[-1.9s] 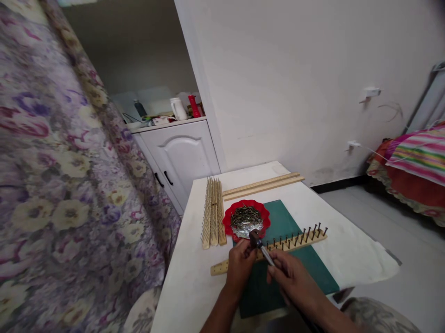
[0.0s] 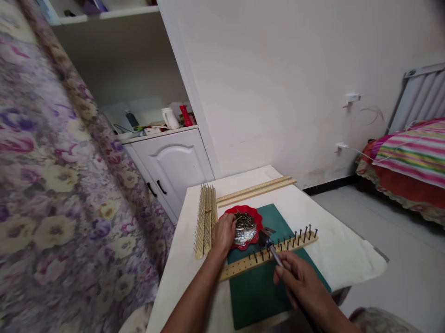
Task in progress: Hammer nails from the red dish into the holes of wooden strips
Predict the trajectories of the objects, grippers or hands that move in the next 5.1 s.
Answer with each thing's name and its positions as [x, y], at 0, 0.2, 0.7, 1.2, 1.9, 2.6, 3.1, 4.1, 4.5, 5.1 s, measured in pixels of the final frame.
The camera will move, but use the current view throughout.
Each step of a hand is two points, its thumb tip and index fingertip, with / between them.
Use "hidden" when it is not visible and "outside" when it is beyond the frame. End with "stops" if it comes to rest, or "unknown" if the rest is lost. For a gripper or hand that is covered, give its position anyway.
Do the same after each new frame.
claw hammer: [276, 258] [278, 259] [279, 260] [279, 261] [263, 272] [268, 268] [271, 264] [273, 268] [272, 268] [256, 266]
metal nail: hidden [231, 240] [246, 267] [249, 261] hidden hidden [249, 262] [249, 262] [249, 262] hidden
left hand: [235, 222]/[238, 223] [232, 242]/[236, 243] [242, 270]/[246, 273] [246, 265]/[250, 268] [248, 264]/[248, 271] [242, 257]/[243, 260] [228, 220]/[230, 223] [233, 263]/[239, 264] [240, 260]/[243, 260] [244, 260]/[244, 263]
right hand: [274, 264]/[275, 269] [275, 264]/[278, 270] [276, 266]/[278, 269] [277, 267]/[279, 273] [265, 285]/[261, 287] [268, 278]/[264, 280] [269, 273]/[266, 276] [271, 273]/[272, 276] [270, 275]/[270, 277] [255, 277]/[252, 273]

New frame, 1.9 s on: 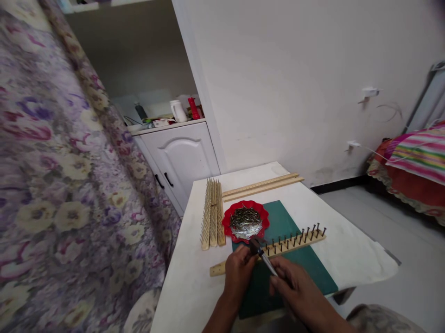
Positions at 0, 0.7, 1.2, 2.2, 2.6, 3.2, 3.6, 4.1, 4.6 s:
claw hammer: [269, 265] [274, 262] [277, 258] [280, 261] [279, 262] [262, 259] [259, 261] [273, 255] [331, 278]
left hand: [253, 256]/[252, 264] [247, 249]/[248, 253] [233, 213]/[236, 216] [238, 255]/[245, 256] [245, 252]/[249, 253] [249, 253]/[249, 256] [247, 254]/[248, 258] [242, 265]/[243, 255] [244, 262]/[248, 253]
right hand: [271, 278]/[267, 279] [274, 271]/[270, 273] [275, 267]/[272, 269] [277, 267]/[278, 270] [276, 269]/[276, 270] [261, 269]/[258, 265] [260, 273]/[256, 272] [272, 262]/[270, 262] [330, 288]/[322, 275]

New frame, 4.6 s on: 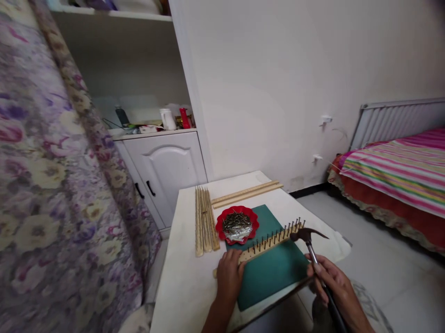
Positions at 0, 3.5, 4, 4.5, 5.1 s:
claw hammer: [313, 257] [307, 297] stops
metal nail: hidden [241, 240] [252, 250] hidden hidden
left hand: [242, 261]/[244, 253] [237, 243]/[240, 245] [247, 251]/[252, 255] [250, 253]/[254, 256] [254, 253]/[258, 257]
right hand: [313, 264]/[306, 257] [313, 307]/[302, 305] [307, 301]/[300, 301] stops

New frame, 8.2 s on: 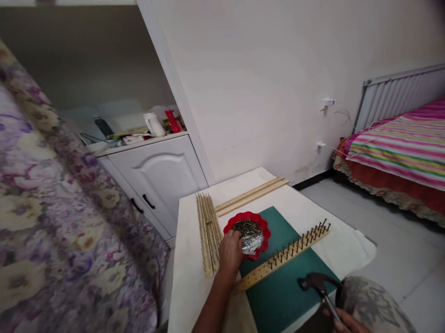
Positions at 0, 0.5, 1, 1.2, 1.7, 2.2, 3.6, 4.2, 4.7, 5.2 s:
claw hammer: hidden hidden [332, 306] [331, 307] [332, 307] hidden hidden hidden [309, 313] [309, 311]
metal nail: hidden hidden [258, 252] [264, 263] [264, 263] [264, 263] hidden hidden hidden hidden
metal nail: hidden hidden hidden hidden hidden hidden hidden hidden [254, 259] [264, 270]
left hand: [240, 241]/[243, 240] [241, 234]/[242, 236] [257, 252]/[258, 252] [264, 263]/[265, 262] [262, 262]/[264, 261] [263, 263]/[266, 263] [230, 235]/[234, 235] [228, 226]/[229, 229] [249, 264]/[254, 266] [255, 271]/[261, 276]

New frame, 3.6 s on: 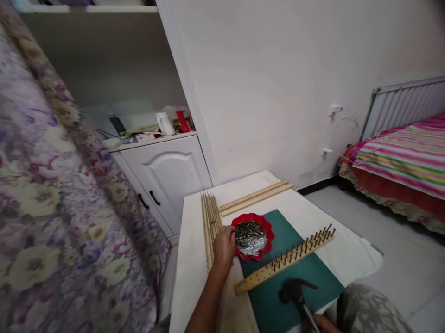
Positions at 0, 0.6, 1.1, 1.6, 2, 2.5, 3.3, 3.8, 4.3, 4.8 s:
claw hammer: hidden hidden [312, 315] [312, 313] [312, 313] [310, 314] [289, 286] [310, 307] [315, 313] [316, 311]
metal nail: hidden hidden [258, 258] [267, 270] [268, 269] [270, 268] hidden hidden hidden hidden
left hand: [234, 234]/[238, 234] [232, 225]/[233, 228] [253, 263]/[258, 265] [259, 271]/[265, 276] [265, 271]/[271, 274] [269, 270]/[272, 271] [269, 271]/[273, 277] [269, 275]/[273, 274] [262, 257]/[267, 257] [267, 253]/[274, 253]

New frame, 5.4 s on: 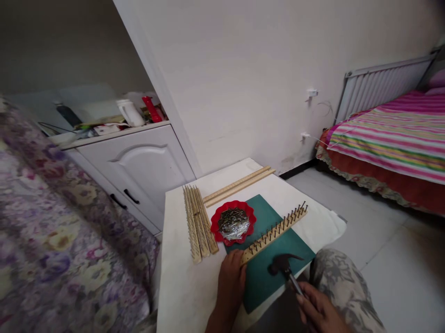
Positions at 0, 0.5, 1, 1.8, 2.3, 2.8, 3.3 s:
claw hammer: [295, 283] [304, 286] [305, 284] [304, 282] [291, 264] [282, 260] [297, 261]
wooden strip with holes and nails: [267, 242] [268, 254] [268, 258] stops
left hand: [243, 265]/[245, 252] [265, 292]/[263, 269] [262, 251]/[270, 251] [265, 250]/[271, 253] stops
right hand: [294, 292]/[289, 299] [303, 296]/[299, 303] [305, 294]/[302, 298] [304, 292]/[299, 295] [292, 274]/[282, 265] [284, 271]/[275, 260] [296, 271]/[289, 260]

